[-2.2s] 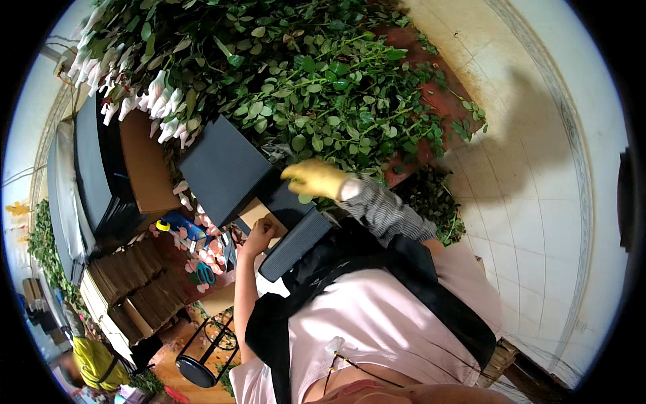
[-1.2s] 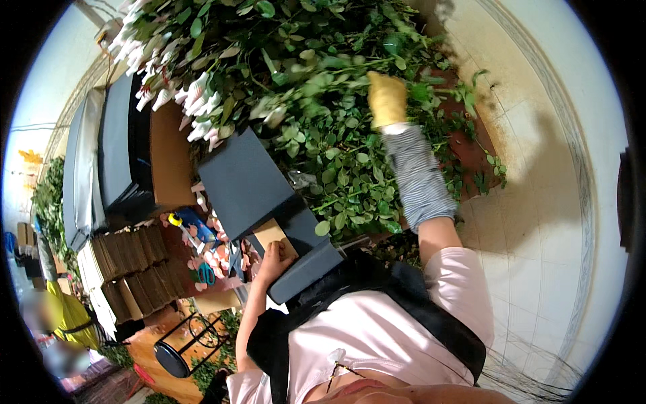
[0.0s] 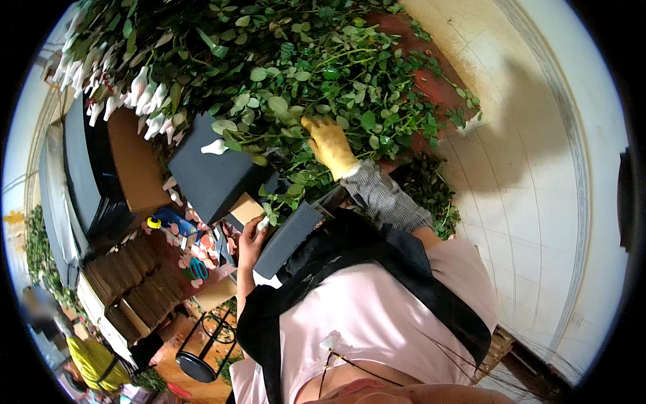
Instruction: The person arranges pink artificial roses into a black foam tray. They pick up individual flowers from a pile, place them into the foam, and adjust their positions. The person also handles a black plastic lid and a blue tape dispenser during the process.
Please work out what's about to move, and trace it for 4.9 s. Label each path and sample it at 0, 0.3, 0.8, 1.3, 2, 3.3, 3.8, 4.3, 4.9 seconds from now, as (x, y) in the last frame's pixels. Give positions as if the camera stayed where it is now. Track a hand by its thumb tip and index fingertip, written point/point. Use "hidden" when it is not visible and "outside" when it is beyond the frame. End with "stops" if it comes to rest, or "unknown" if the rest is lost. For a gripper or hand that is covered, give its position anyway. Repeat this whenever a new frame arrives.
long-stemmed pink rose: (318, 184) (323, 182) (333, 179) (334, 175) (321, 181) stops
long-stemmed pink rose: (295, 125) (291, 174) (419, 17) (360, 59) (335, 96) stops
long-stemmed pink rose: hidden hidden hidden hidden hidden (244, 20) (251, 32) outside (343, 39)
left hand: (264, 230)/(261, 221) (264, 234)/(261, 226) (271, 234)/(269, 223) (272, 233)/(269, 223) (275, 235)/(270, 228) (273, 234)/(270, 226) (273, 234)/(268, 225) (274, 228)/(269, 221) (279, 222)/(274, 215)
right hand: (309, 138)/(301, 120) (308, 158)/(290, 153) (453, 55)/(453, 43) (398, 58)/(385, 47) (296, 96)/(289, 87) (254, 27)/(245, 13) (269, 37)/(262, 32) (254, 3)/outside (339, 32)/(335, 23)

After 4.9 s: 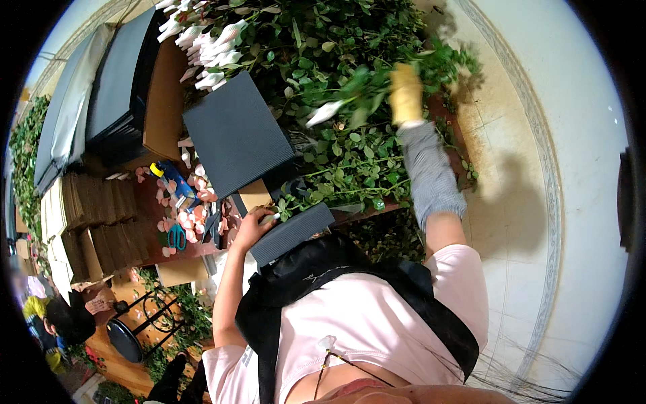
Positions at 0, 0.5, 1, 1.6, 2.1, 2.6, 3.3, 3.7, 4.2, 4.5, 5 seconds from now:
long-stemmed pink rose: (377, 124) (377, 124) (377, 124) (377, 124) (385, 118) (331, 145) (326, 180) hidden hidden hidden hidden
long-stemmed pink rose: (384, 86) (395, 76) (316, 192) (327, 187) (323, 190) hidden hidden hidden hidden hidden hidden
long-stemmed pink rose: hidden hidden hidden hidden hidden hidden hidden (318, 70) (328, 26) (365, 76) (296, 77)
left hand: (275, 222)/(272, 215) (271, 223)/(271, 213) (261, 228)/(260, 219) (256, 234)/(252, 211) (259, 231)/(251, 210) (264, 231)/(257, 213) (255, 228)/(251, 215) (252, 230)/(250, 215) (253, 225)/(251, 214) (256, 224)/(253, 214) (251, 228)/(249, 215)
right hand: (393, 78)/(392, 70) (406, 81)/(404, 84) (323, 192)/(326, 191) (342, 191)/(338, 169) (383, 113)/(379, 103) (362, 148)/(341, 144) (318, 139)/(314, 131) (340, 73)/(340, 67) (369, 43)/(365, 32) (394, 81)/(394, 76) (294, 84)/(283, 79)

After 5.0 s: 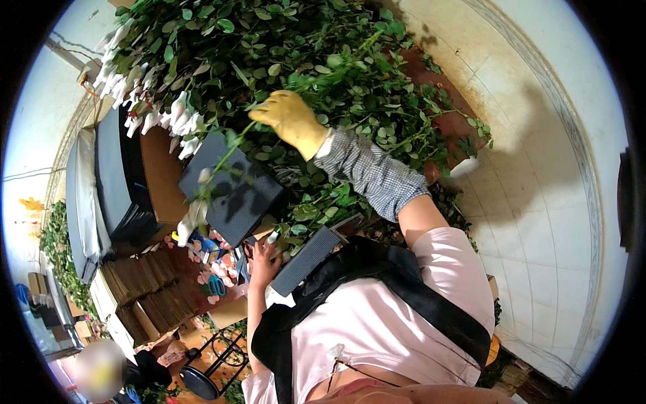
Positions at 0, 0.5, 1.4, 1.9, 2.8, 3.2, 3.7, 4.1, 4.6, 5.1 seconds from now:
long-stemmed pink rose: (268, 106) (322, 110) (338, 191) (328, 200) hidden hidden hidden hidden hidden hidden
long-stemmed pink rose: hidden hidden hidden hidden (313, 107) (314, 91) (304, 66) (333, 131) stops
long-stemmed pink rose: hidden hidden hidden hidden hidden hidden hidden (321, 110) (330, 107) (308, 74)
right hand: (266, 116)/(253, 116) (368, 88)/(356, 85) (359, 182)/(352, 176) (332, 98)/(331, 94) (313, 116)/(307, 107) (317, 93)/(314, 84) (343, 57)/(328, 43) (350, 141)/(338, 117) (344, 113)/(343, 106) (348, 65)/(342, 58)

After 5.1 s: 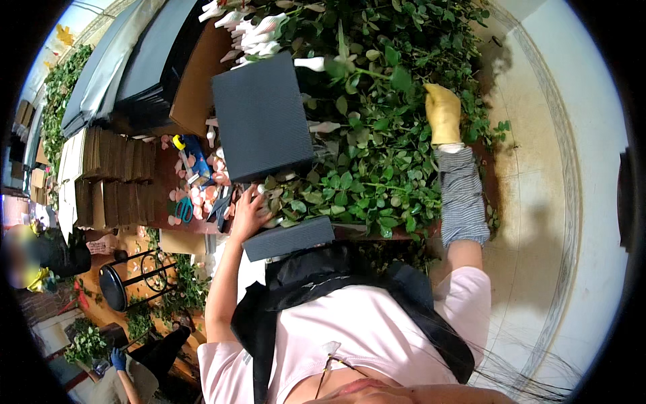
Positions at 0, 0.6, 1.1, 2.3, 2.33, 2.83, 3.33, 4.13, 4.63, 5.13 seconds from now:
long-stemmed pink rose: (394, 80) (340, 182) (348, 183) hidden hidden hidden hidden hidden (320, 183) (320, 183)
white bud net sleeve: hidden hidden hidden (271, 212) (271, 211) (265, 203) (246, 212) (268, 196) hidden hidden
left hand: (268, 216)/(263, 197) (280, 215)/(272, 198) (279, 218)/(270, 197) (263, 212)/(258, 215) (265, 213)/(261, 216) (261, 208)/(254, 211) (250, 209)/(246, 213) (269, 194)/(264, 197) (217, 261)/(205, 255) (271, 228)/(272, 222)
right hand: (432, 97)/(432, 87) (365, 188)/(366, 183) (363, 196)/(371, 194) (295, 213)/(303, 205) (296, 213)/(303, 205) (289, 201)/(295, 194) (299, 196)/(299, 190) (298, 188)/(302, 185) (283, 209)/(277, 200) (288, 226)/(294, 222)

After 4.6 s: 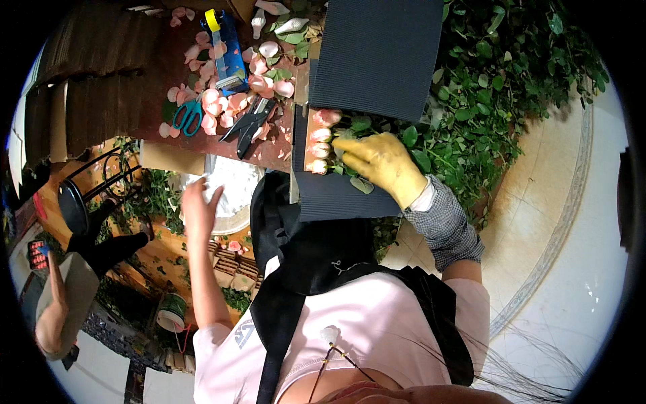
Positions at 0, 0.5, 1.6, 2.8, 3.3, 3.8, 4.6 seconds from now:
black corrugated wrapping sheet: (371, 83) (371, 83) (371, 83) (371, 83) (371, 83) (371, 83) (382, 147)
left hand: (223, 190)/(207, 180) (314, 168)/(315, 160) (312, 166)/(309, 148) (322, 136)/(311, 120) (303, 132)/(294, 116) (339, 164)/(331, 151) (349, 165)/(342, 151)
right hand: (347, 157)/(342, 143) (330, 168)/(338, 165) (326, 167)/(336, 160) (342, 128)/(342, 116) (334, 130)/(334, 119) (342, 135)/(338, 118) (367, 135)/(350, 114)

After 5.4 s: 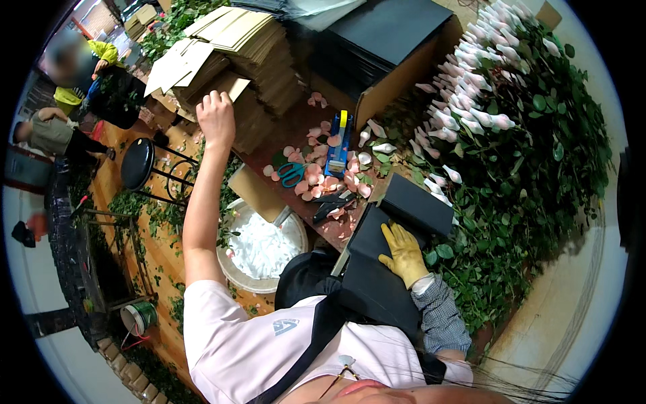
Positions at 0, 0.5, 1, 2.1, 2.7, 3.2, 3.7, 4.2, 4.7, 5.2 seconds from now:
black corrugated wrapping sheet: (378, 268) (377, 267) (374, 271) (378, 261) (408, 256) (415, 255) stops
brown cardboard divider: (230, 88) (227, 90) (287, 141) (370, 228) (383, 231) (384, 231) (388, 222) stops
long-stemmed pink rose: hidden hidden hidden hidden (481, 263) (511, 268) (411, 279) (413, 278) hidden hidden
long-stemmed pink rose: hidden hidden hidden hidden hidden hidden hidden (463, 223) (458, 286) (462, 283)
left hand: (222, 104)/(221, 99) (225, 105)/(221, 100) (261, 154)/(261, 148) (368, 292)/(372, 278) (370, 247)/(364, 240) (371, 248)/(367, 240) (356, 255)/(367, 243) (358, 251)/(363, 242) (394, 273)/(413, 240) (405, 263)/(410, 252)
right hand: (383, 258)/(387, 225) (378, 256)/(383, 224) (376, 254)/(380, 225) (363, 244)/(370, 215) (466, 243)/(471, 231) (514, 274)/(509, 271) (428, 271)/(431, 258) (454, 206)/(457, 203) (443, 267)/(453, 261) (517, 320)/(522, 308)

